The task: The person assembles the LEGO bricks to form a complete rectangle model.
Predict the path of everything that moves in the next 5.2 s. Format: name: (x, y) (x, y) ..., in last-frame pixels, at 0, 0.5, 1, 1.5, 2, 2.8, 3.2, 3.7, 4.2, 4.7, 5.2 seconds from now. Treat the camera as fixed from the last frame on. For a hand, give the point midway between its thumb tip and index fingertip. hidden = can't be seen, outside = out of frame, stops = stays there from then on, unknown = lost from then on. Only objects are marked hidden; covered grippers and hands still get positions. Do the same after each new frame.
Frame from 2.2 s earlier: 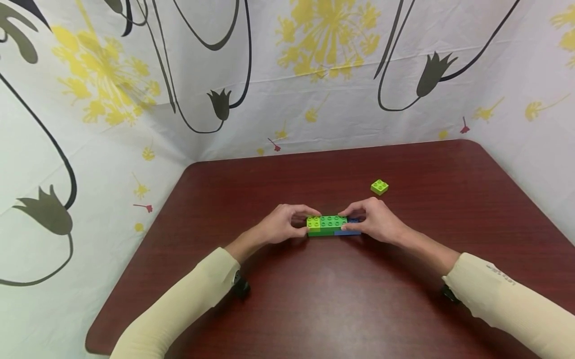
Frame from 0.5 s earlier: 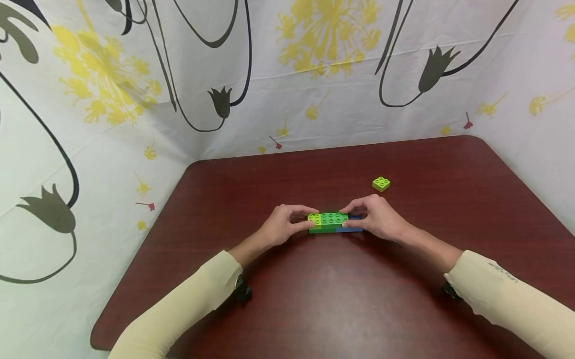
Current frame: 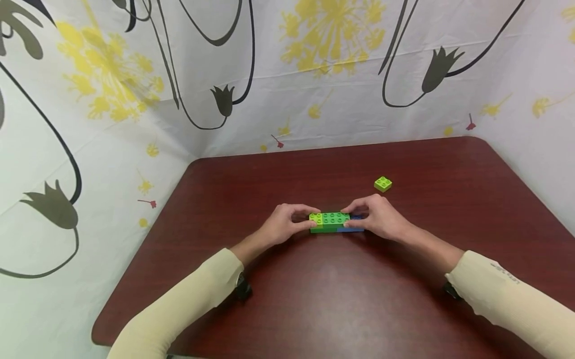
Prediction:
small lime green square LEGO brick: (383, 183) (383, 183) (383, 183) (383, 183) (383, 183) (383, 183) (382, 183) (383, 183) (382, 182) (381, 183) (369, 194)
right hand: (349, 221) (348, 219) (348, 218) (354, 207) (361, 190) (384, 172) (388, 175) (388, 180) (388, 181) (387, 182) (375, 193)

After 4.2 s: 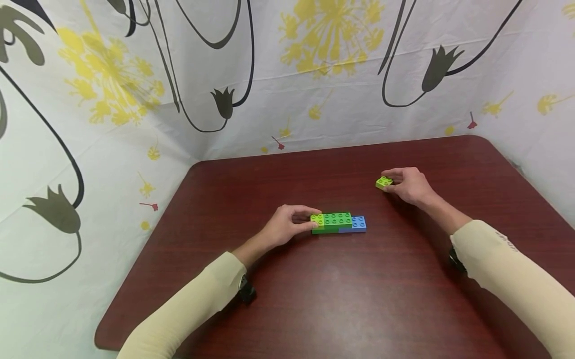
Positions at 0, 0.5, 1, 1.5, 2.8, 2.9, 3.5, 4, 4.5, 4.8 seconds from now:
small lime green square LEGO brick: (384, 182) (382, 183) (370, 195) (365, 204) (358, 219) stops
right hand: (389, 181) (388, 182) (376, 194) (371, 205) (362, 220) (362, 220) (361, 220) (361, 222) (357, 219) (356, 220)

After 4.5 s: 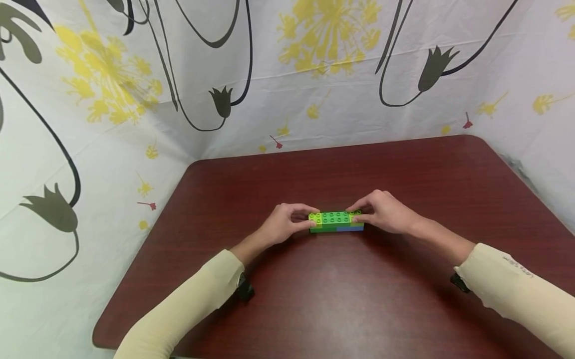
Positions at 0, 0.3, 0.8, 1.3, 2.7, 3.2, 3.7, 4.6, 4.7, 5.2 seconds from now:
small lime green square LEGO brick: (356, 217) (356, 217) (356, 217) (356, 216) (356, 216) (355, 217) (356, 216) (355, 210) (354, 208) (349, 197)
green, blue and lime LEGO assembly: (336, 221) (336, 221) (336, 221) (336, 221) (336, 221) (336, 221) (336, 221) (335, 215) (334, 212) (330, 202)
left hand: (323, 219) (323, 220) (324, 219) (323, 219) (323, 220) (319, 219) (318, 220) (316, 214) (315, 211) (312, 200)
right hand: (355, 217) (355, 218) (355, 217) (356, 216) (356, 215) (359, 216) (362, 218) (363, 211) (363, 208) (359, 197)

